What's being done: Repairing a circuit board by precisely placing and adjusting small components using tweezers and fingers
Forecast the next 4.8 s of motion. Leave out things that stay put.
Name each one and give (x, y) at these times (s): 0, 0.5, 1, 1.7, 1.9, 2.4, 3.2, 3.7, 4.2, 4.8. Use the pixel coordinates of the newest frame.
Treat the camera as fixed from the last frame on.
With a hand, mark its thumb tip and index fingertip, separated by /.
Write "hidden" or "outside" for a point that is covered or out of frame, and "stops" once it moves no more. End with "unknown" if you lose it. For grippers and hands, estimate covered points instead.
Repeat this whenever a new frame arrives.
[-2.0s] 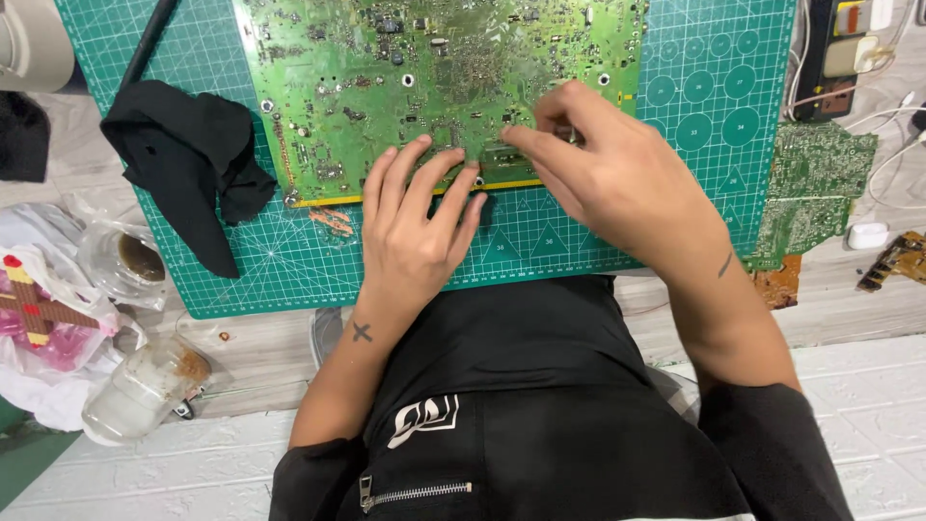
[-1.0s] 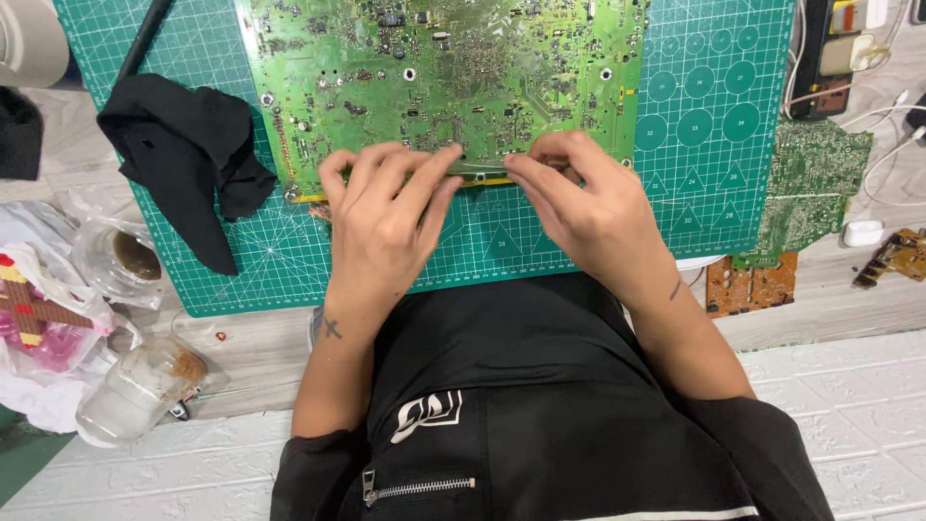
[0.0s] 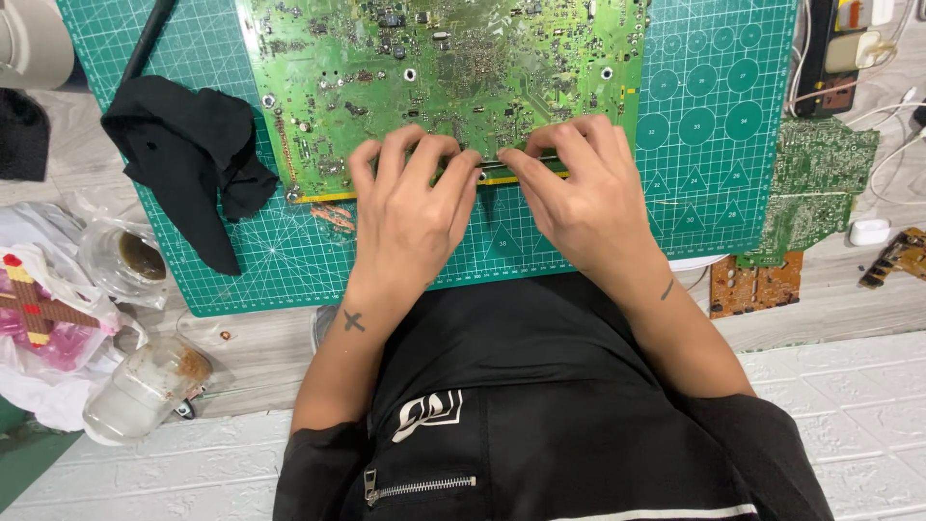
metal tweezers: (499, 161) (510, 162) (507, 163) (502, 164) (500, 164) (549, 148) (501, 160) (504, 161) hidden hidden
right hand: (519, 153)/(508, 151) (509, 158)/(508, 162) (506, 160)/(505, 159) (503, 159)/(502, 158) (504, 160)/(501, 158) (563, 153)/(551, 143) (507, 159)/(502, 159) (511, 155)/(504, 158) (509, 154)/(507, 161) (508, 139)/(502, 157)

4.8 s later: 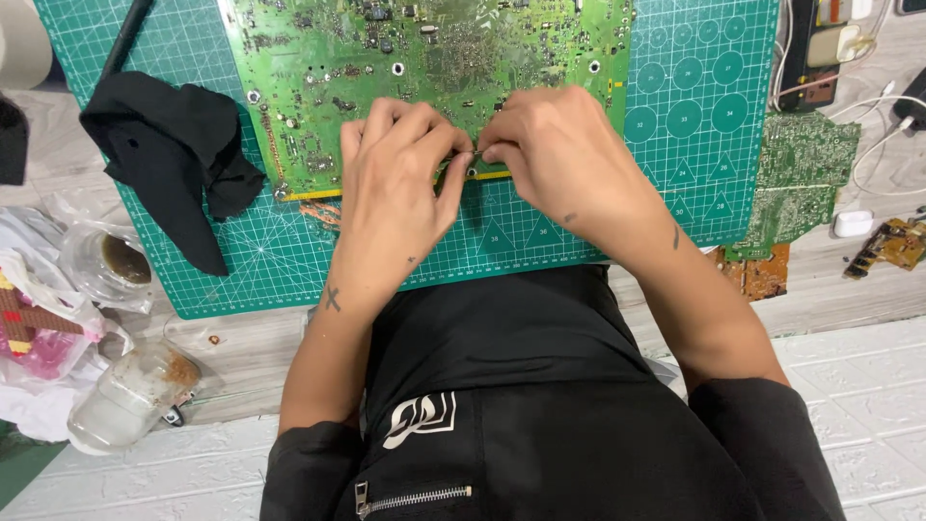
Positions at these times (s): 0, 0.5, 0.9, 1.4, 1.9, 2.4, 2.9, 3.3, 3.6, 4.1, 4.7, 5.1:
metal tweezers: hidden (542, 107) (554, 146) (548, 153) (507, 155) (511, 153) (511, 153) (508, 154) (508, 148) (507, 157) stops
left hand: (470, 151)/(460, 157) (453, 169)/(457, 144) (462, 180)/(479, 155) (472, 177)/(479, 151) (464, 159)/(469, 144) (461, 153)/(464, 150) (461, 151)/(466, 150) (466, 150)/(463, 153) (466, 145)/(464, 148) (464, 158)/(464, 153) stops
right hand: (493, 137)/(488, 155) (539, 105)/(538, 101) (561, 151)/(554, 141) (556, 156)/(547, 146) (504, 153)/(497, 150) (510, 146)/(494, 146) (510, 147)/(494, 147) (512, 143)/(495, 146) (512, 140)/(496, 140) (506, 151)/(491, 151) stops

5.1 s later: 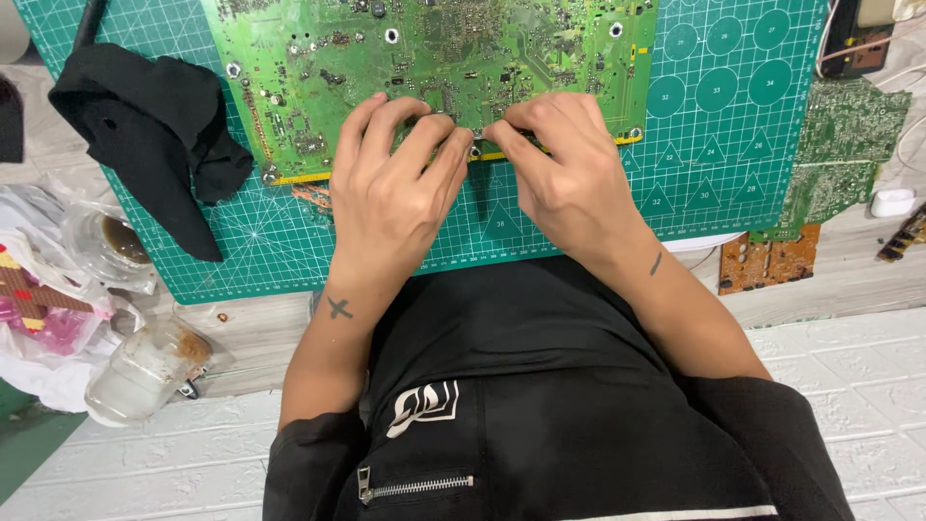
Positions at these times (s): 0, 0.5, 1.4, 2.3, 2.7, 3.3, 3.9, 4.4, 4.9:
metal tweezers: (509, 136) (509, 131) (503, 138) (503, 140) hidden hidden hidden (499, 139) (596, 130)
left hand: (460, 130)/(461, 136) (466, 132)/(463, 129) (461, 142)/(455, 136) (474, 145)/(469, 140) (470, 144)/(467, 141) (468, 145)/(467, 143) (469, 148)/(471, 143) (479, 147)/(476, 129) (457, 172)/(455, 142)
right hand: (517, 125)/(495, 131) (520, 123)/(499, 120) (503, 130)/(489, 128) (500, 141)/(495, 131) (497, 143)/(502, 137) (501, 146)/(498, 138) (499, 143)/(499, 136) (516, 136)/(503, 133) (609, 127)/(600, 121)

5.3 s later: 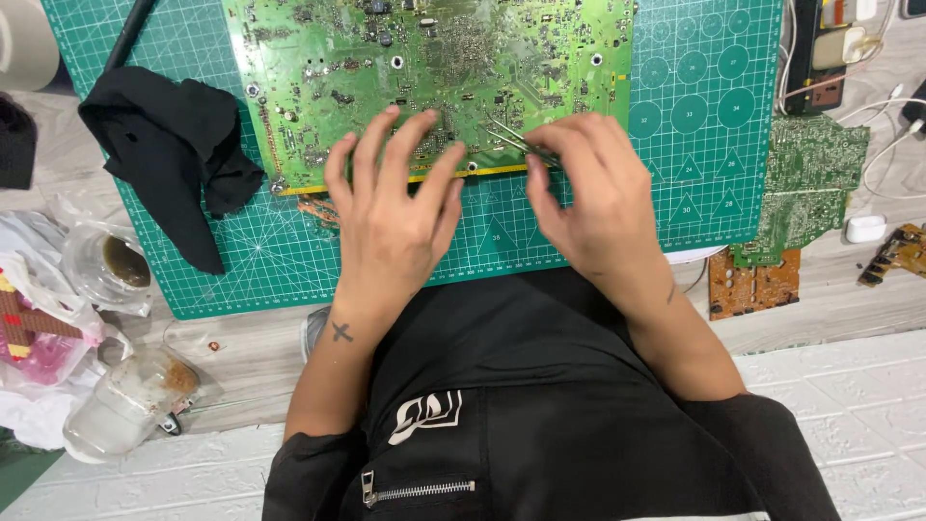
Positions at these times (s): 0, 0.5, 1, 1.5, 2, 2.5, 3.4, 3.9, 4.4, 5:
metal tweezers: (524, 143) (507, 148) (560, 145) (578, 142) (592, 138) (617, 129) (481, 158) (477, 152) hidden hidden
left hand: (453, 173)/(457, 149) (441, 173)/(440, 153) (445, 171)/(447, 144) (442, 169)/(447, 144) (441, 170)/(446, 145) (440, 169)/(445, 144) (447, 174)/(446, 149) (446, 156)/(444, 154) (458, 157)/(458, 152) (451, 165)/(485, 113)
right hand: (531, 150)/(533, 139) (527, 155)/(521, 142) (551, 140)/(548, 135) (585, 132)/(573, 127) (602, 126)/(589, 121) (631, 119)/(612, 117) (500, 140)/(487, 140) (483, 148)/(479, 143) (492, 152)/(492, 152) (498, 165)/(499, 156)

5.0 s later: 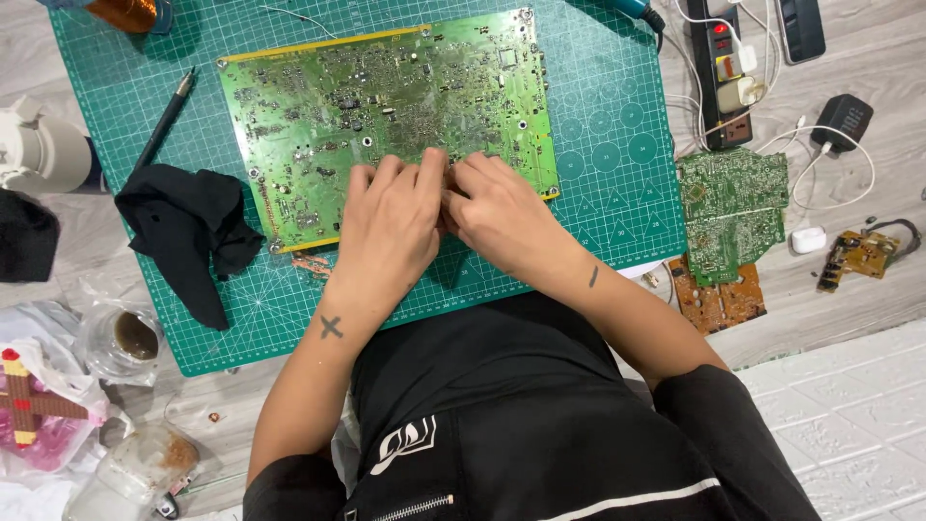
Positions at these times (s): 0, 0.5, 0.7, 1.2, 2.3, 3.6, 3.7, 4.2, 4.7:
left hand: (416, 212)/(435, 169) (424, 212)/(444, 163) (419, 217)/(444, 162) (428, 216)/(449, 164) (420, 216)/(438, 175) (422, 212)/(423, 206) stops

